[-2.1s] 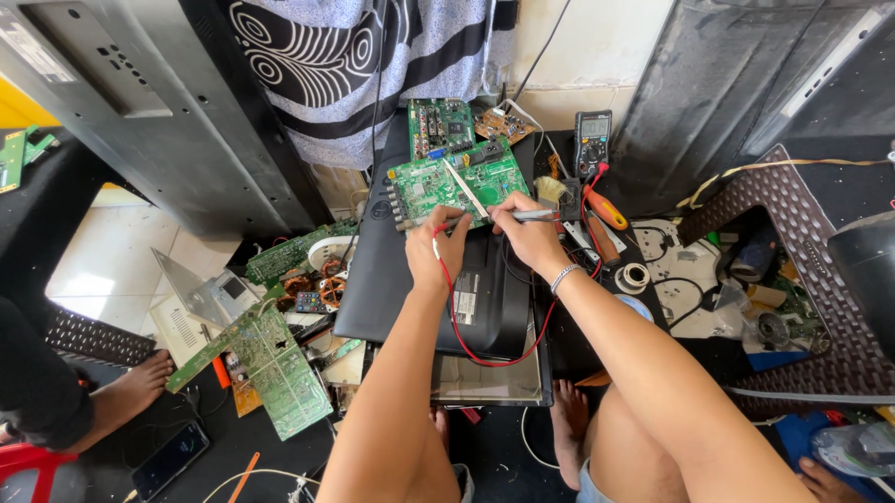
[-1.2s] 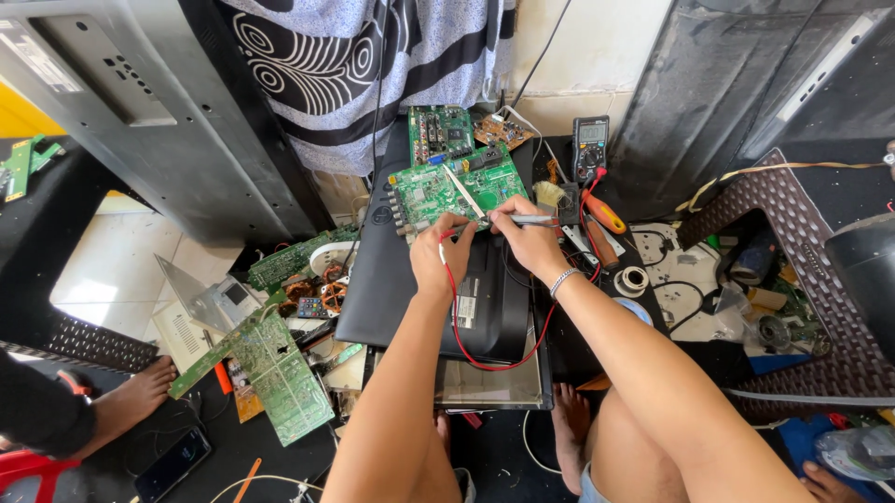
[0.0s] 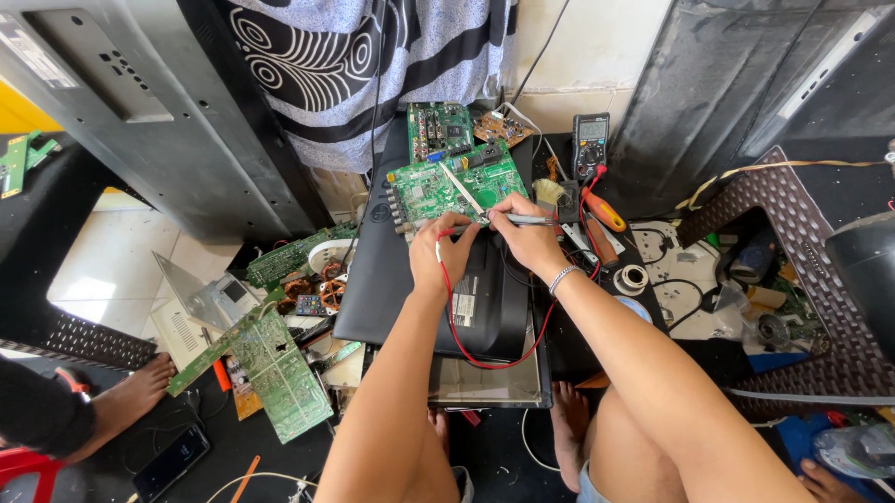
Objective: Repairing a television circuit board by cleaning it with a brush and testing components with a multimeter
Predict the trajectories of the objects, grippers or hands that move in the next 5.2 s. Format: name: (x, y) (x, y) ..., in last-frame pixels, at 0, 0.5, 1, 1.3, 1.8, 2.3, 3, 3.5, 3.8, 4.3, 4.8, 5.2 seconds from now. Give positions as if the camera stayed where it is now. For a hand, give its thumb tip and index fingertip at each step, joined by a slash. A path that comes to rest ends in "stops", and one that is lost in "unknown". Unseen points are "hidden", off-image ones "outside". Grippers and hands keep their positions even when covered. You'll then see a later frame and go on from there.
red multimeter probe: (445, 235) (446, 234) (441, 234) (441, 234) (440, 232) (440, 238) (406, 252) (407, 276) (403, 277) (454, 239) (450, 197) (462, 198)
gray multimeter probe with black lead: (524, 219) (525, 220) (525, 218) (525, 219) (529, 219) (529, 222) (571, 230) (599, 210) (627, 268) (540, 226) (539, 174) (532, 177)
left hand: (479, 226)/(469, 223) (477, 226)/(468, 224) (477, 227)/(468, 224) (477, 226)/(469, 223) (475, 219)/(463, 217) (477, 222)/(465, 217) (433, 228)/(426, 225) (436, 257)/(431, 251) (427, 263)/(420, 256) (462, 217)/(460, 198) (465, 184)/(463, 174) (477, 188)/(473, 171)
right hand: (491, 215)/(490, 214) (490, 216)/(490, 215) (490, 216)/(489, 215) (490, 216)/(490, 215) (491, 219)/(491, 223) (491, 220)/(491, 219) (549, 241)/(562, 210) (600, 240)/(605, 246) (606, 255)/(608, 247) (506, 200)/(504, 187) (504, 165)/(506, 161) (501, 167)/(499, 168)

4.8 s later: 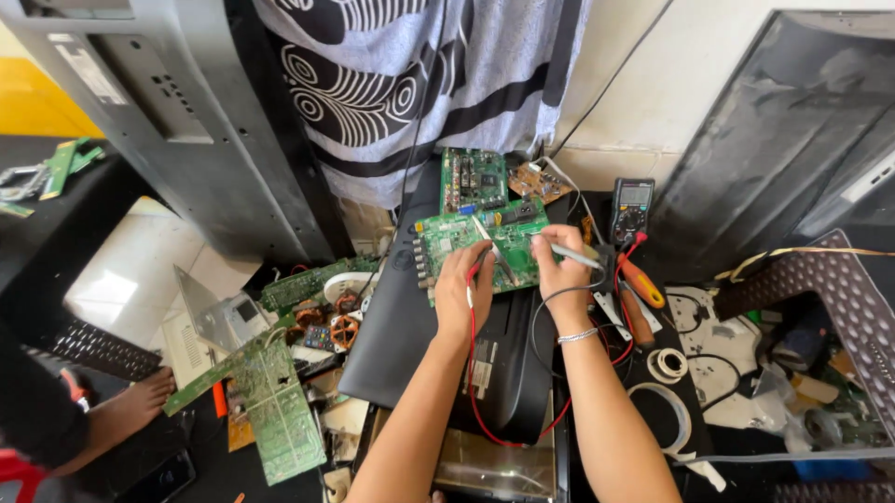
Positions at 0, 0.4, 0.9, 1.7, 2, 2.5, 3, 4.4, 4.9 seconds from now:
red multimeter probe: (474, 270) (487, 271) (488, 272) (489, 276) (490, 276) (491, 277) (490, 278) (501, 324) (579, 396)
gray multimeter probe with black lead: (572, 254) (564, 257) (559, 259) (554, 258) (554, 257) (559, 252) (564, 256) (612, 330) hidden
left hand: (492, 258)/(490, 248) (503, 263)/(501, 245) (504, 262)/(502, 244) (504, 264)/(505, 243) (503, 264)/(504, 244) (504, 265)/(506, 245) (503, 266)/(505, 245) (523, 312)/(530, 294) (592, 396)/(598, 384)
right hand: (535, 240)/(538, 236) (531, 242)/(529, 243) (527, 243)/(524, 242) (527, 243)/(525, 234) (524, 244)/(525, 235) (540, 238)/(539, 231) (537, 241)/(539, 236) (614, 328)/(603, 298) (629, 304)/(612, 293)

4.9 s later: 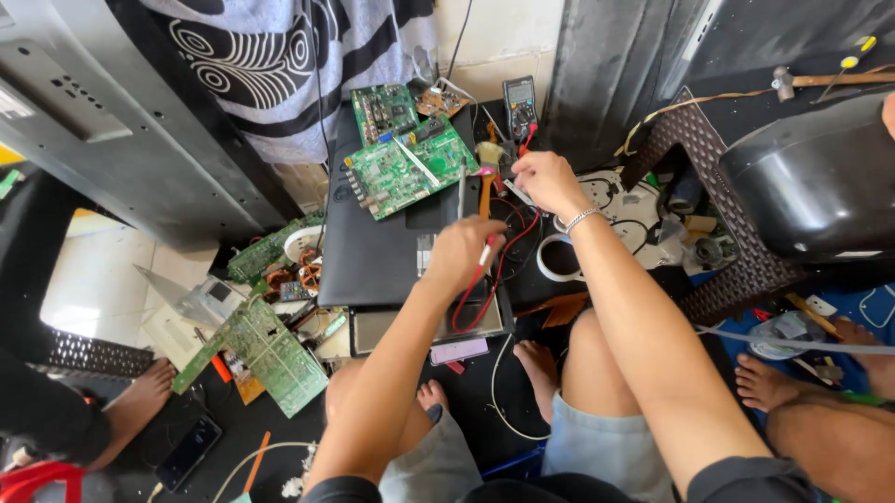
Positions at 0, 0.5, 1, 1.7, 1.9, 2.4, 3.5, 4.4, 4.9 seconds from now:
red multimeter probe: (489, 243) (533, 356) (494, 352) (507, 356) stops
paintbrush with orange handle: (487, 177) (487, 177) (487, 177) (487, 177) (487, 177) (487, 177) (494, 172) (522, 157) (518, 158)
left hand: (501, 242)/(505, 234) (536, 317)/(536, 315) (520, 282)/(522, 273) (483, 250)/(476, 211) (485, 248)/(476, 207) (487, 245)/(471, 221) (486, 251)/(470, 222) (483, 250)/(466, 226) (482, 243)/(474, 221)
right hand: (524, 176)/(511, 172) (506, 194)/(497, 193) (502, 204)/(502, 198) (520, 180)/(506, 178) (523, 179)/(515, 174) (566, 171)/(559, 168) (496, 199)/(503, 165) (529, 176)/(530, 167) (516, 185)/(525, 161)

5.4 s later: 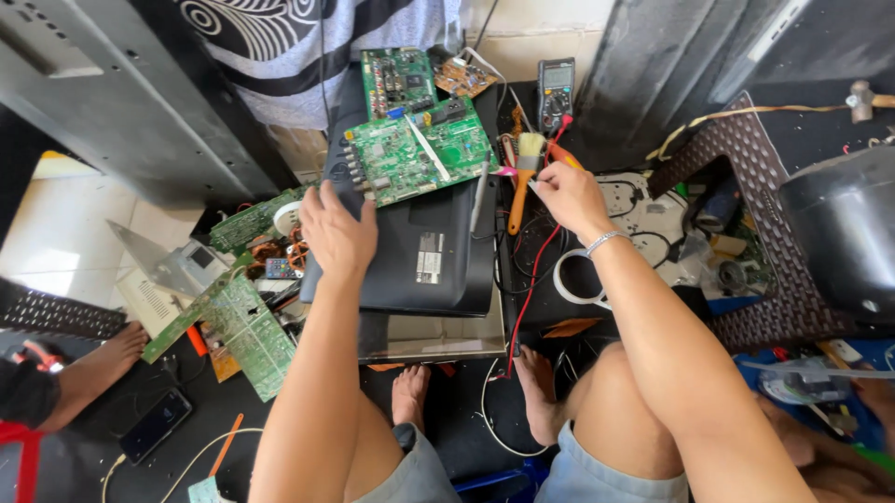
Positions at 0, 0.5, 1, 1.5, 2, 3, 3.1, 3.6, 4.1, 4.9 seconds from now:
pink and white toothbrush: (505, 172) (500, 161) (505, 146) (499, 133) (488, 144) (481, 154) (486, 148) (466, 151) stops
left hand: (376, 207)/(332, 184) (382, 193)/(354, 183) (359, 196)/(341, 190) (410, 191)/(360, 156) (448, 209)/(414, 165) (440, 215)/(408, 168) (439, 217)/(408, 169) (430, 216)/(402, 173) stops
right hand: (537, 184)/(540, 177) (501, 183)/(501, 147) (537, 161)/(537, 157) (515, 156)/(518, 150) (503, 157)/(502, 158) (516, 162)/(508, 157) (518, 156)/(518, 149) (501, 157)/(498, 168) (503, 158)/(505, 174) (498, 165)/(498, 178)

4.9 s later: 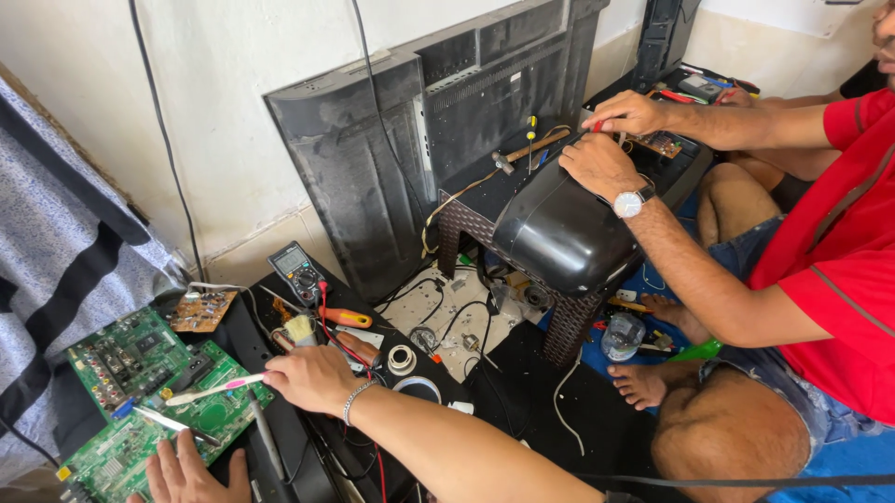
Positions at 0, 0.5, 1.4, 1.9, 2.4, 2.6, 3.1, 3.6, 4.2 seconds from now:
pink and white toothbrush: (235, 383) (234, 385) (227, 384) (224, 395) (180, 427) (129, 471) (92, 498) outside outside
right hand: (268, 370)/(279, 378) (269, 374)/(282, 383) (256, 386)/(243, 379) (255, 410)/(223, 396) (257, 425)/(226, 409) (249, 420)/(223, 406) (234, 425)/(213, 410) (220, 431)/(202, 415) (242, 416)/(236, 407)

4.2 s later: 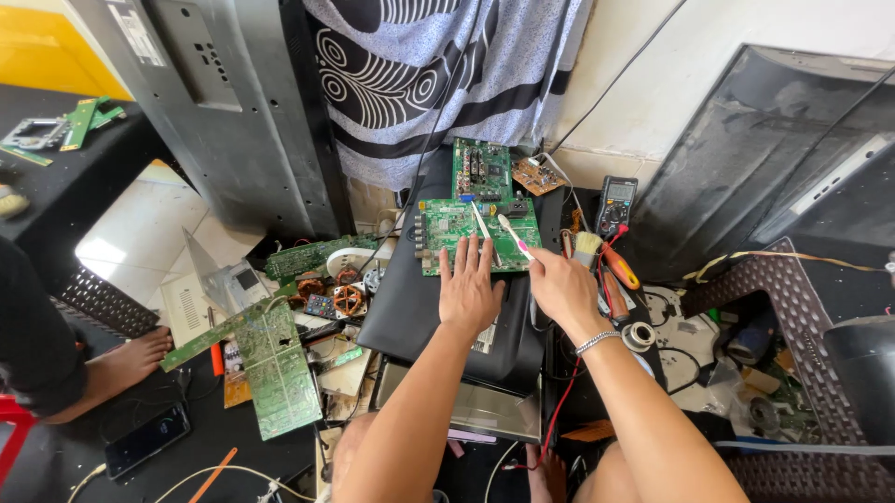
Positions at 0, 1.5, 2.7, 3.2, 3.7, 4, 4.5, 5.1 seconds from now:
green TV circuit board with white stripe: (478, 236) (483, 231) (504, 231) (463, 205) stops
pink and white toothbrush: (522, 246) (587, 234) stops
slim gray metal tool: (534, 307) (543, 285) (550, 203) (538, 247) (530, 234) (523, 243) stops
left hand: (504, 285)/(488, 240) (454, 246)/(420, 233) (468, 218)/(453, 225) (469, 221)/(434, 235) (458, 213)/(436, 235) (463, 213)/(448, 220) (471, 215)/(455, 220) (475, 213)/(452, 229)
right hand: (532, 262)/(526, 253) (534, 290)/(545, 267) (585, 230)/(579, 227) (551, 260)/(543, 252) (543, 251)/(536, 247) (534, 255)/(532, 251) stops

